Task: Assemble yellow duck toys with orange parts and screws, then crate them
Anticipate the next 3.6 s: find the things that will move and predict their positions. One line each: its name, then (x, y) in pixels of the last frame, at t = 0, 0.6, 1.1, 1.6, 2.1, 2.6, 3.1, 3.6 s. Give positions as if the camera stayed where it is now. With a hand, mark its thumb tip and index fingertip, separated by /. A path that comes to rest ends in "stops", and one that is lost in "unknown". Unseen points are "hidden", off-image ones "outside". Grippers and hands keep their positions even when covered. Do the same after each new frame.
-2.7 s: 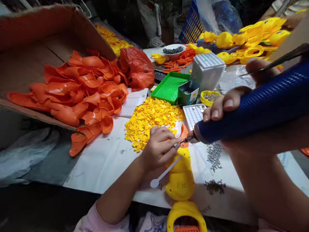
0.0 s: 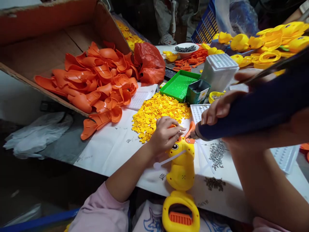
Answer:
blue electric screwdriver: (256, 108) (252, 112) (252, 109) (246, 109) (236, 112) (227, 115) (274, 128) (283, 122)
left hand: (181, 132)/(185, 130) (181, 136)/(184, 133) (181, 136)/(186, 133) (188, 150)/(186, 126) (188, 148)/(186, 128) (189, 148)/(185, 128) (188, 143)/(182, 138) (186, 149)/(181, 134)

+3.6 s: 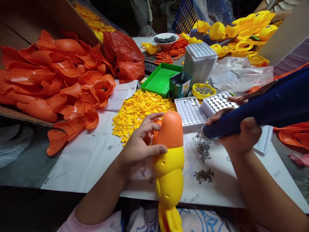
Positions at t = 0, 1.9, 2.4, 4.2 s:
yellow duck toy with ring handle: (169, 179) (163, 173) (163, 174) (164, 176)
blue electric screwdriver: (258, 110) (200, 122) (195, 123) hidden
left hand: (168, 151)/(163, 135) (161, 126)/(153, 118) stops
right hand: (244, 118)/(233, 114) (253, 135)/(243, 95) (251, 138)/(227, 108) unknown

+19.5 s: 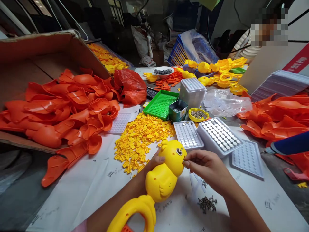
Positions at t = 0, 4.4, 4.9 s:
yellow duck toy with ring handle: (160, 182) (153, 149) (154, 161)
left hand: (163, 157)/(175, 152) (138, 139)/(133, 131) unknown
right hand: (183, 161)/(183, 162) (189, 173)/(181, 168) (149, 167)/(148, 171)

